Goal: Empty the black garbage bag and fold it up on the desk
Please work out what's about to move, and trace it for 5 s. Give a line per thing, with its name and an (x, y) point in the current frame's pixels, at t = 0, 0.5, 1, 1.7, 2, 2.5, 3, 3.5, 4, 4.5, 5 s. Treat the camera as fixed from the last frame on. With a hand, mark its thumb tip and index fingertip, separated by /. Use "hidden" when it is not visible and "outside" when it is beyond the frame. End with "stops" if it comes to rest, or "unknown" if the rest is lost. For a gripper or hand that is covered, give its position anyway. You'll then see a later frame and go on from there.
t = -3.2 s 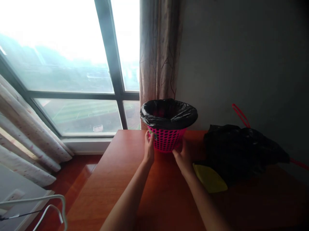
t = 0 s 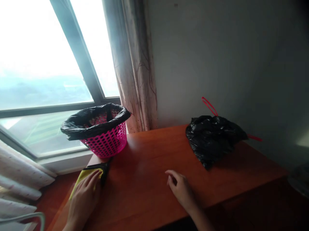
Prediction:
black garbage bag with red drawstring: (212, 138) (212, 138) (203, 140) (177, 156) (178, 154) (177, 153) (178, 153) (180, 150) (182, 156) (181, 153) (182, 153)
left hand: (100, 182)/(102, 172) (155, 191)/(156, 174) (153, 193)/(155, 175) (164, 183)/(168, 173) (176, 167)/(180, 159) (174, 159)/(169, 154) (164, 176)/(165, 168) (185, 166)/(186, 165) (164, 153)/(167, 152) (174, 162)/(178, 161) (167, 166)/(172, 162)
right hand: (170, 176)/(165, 174) (220, 129)/(220, 123) (201, 133)/(198, 129) (186, 144)/(184, 136) (190, 140)/(187, 138) (192, 160)/(182, 156) (193, 168)/(185, 166) (194, 171)/(186, 169) (202, 171)/(195, 170) (191, 167)/(189, 162) (203, 166)/(195, 156)

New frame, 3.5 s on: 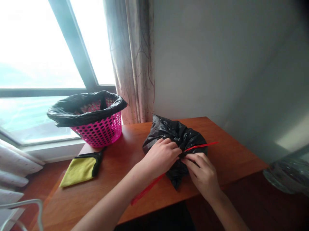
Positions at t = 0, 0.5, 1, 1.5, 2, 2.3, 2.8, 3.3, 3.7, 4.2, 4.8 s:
left hand: (180, 158)/(181, 157) (159, 145)/(163, 144) (170, 154)/(173, 153) (162, 158)/(167, 154) (172, 160)/(175, 161) (163, 158)/(166, 160) (170, 166)/(177, 163) (175, 170)/(178, 172) (175, 170)/(177, 172) (173, 170)/(177, 167) (170, 168)/(176, 167)
right hand: (188, 163)/(180, 160) (196, 163)/(189, 162) (185, 159)/(184, 154) (197, 158)/(190, 149) (196, 159)/(190, 150) (195, 160)/(189, 150) (194, 167)/(186, 158) (196, 164)/(192, 163) (198, 165)/(194, 163) (198, 165)/(195, 164) (198, 169)/(195, 167)

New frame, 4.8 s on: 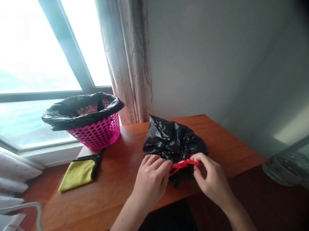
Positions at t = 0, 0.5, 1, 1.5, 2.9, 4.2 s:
left hand: (168, 168)/(174, 166) (167, 166)/(169, 168) (152, 171)/(149, 159) (183, 203)/(192, 200) (173, 162)/(172, 165) (137, 148)/(142, 132)
right hand: (196, 167)/(193, 165) (204, 156)/(198, 165) (208, 173)/(206, 153) (199, 197)/(189, 201) (190, 160)/(183, 163) (211, 143)/(204, 130)

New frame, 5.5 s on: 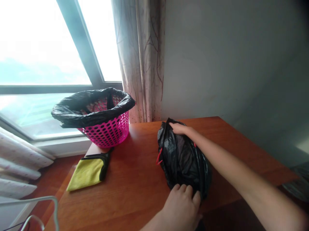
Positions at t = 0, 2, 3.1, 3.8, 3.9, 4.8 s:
black garbage bag with red drawstring: (184, 162) (183, 164) (165, 168) stops
crumpled dark gray cloth: (184, 154) (195, 113) (90, 99) (100, 111) stops
left hand: (204, 219)/(198, 201) (170, 159)/(168, 147) (98, 120)/(100, 116) (100, 119)/(102, 115) (100, 119)/(101, 115) (131, 143)/(136, 135)
right hand: (169, 131)/(165, 126) (194, 114)/(194, 110) (96, 96)/(99, 89) (126, 94)/(128, 93) (131, 95)/(133, 97) (178, 119)/(177, 116)

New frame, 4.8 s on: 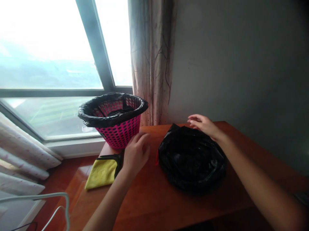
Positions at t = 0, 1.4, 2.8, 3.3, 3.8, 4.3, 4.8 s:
black garbage bag with red drawstring: (191, 159) (197, 160) (192, 158) (198, 158) (199, 158) (197, 160) (199, 161)
left hand: (148, 143)/(152, 136) (162, 158)/(162, 158) (183, 193)/(184, 190) (180, 178)/(177, 183) (180, 179)/(177, 181) (180, 186)/(181, 185) (186, 195)/(185, 186)
right hand: (190, 121)/(188, 119) (227, 144)/(224, 140) (230, 170)/(227, 167) (225, 173)/(222, 169) stops

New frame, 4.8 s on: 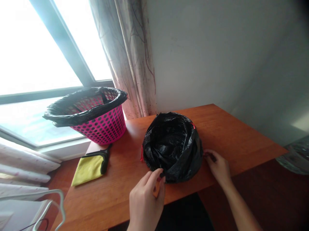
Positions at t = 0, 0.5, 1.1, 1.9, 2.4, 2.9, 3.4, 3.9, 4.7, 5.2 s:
black garbage bag with red drawstring: (173, 147) (173, 147) (171, 147) (169, 148) (175, 145) (163, 139) (154, 131) (155, 132) (158, 139) (161, 141)
left hand: (162, 180)/(162, 171) (162, 183)/(161, 176) (160, 179)/(159, 180) (157, 179)/(155, 174) (150, 176)/(149, 171) (139, 170)/(136, 168) (134, 169)/(133, 166) (133, 169)/(132, 166) (120, 169)/(118, 165) (116, 168)/(113, 165)
right hand: (206, 155)/(203, 152) (206, 155)/(203, 152) (206, 154)/(203, 152) (196, 147)/(197, 140) (206, 139)/(207, 132) (184, 117)/(185, 106) (183, 143)/(180, 144) (183, 145)/(183, 142) (207, 141)/(206, 139) (217, 135)/(217, 132)

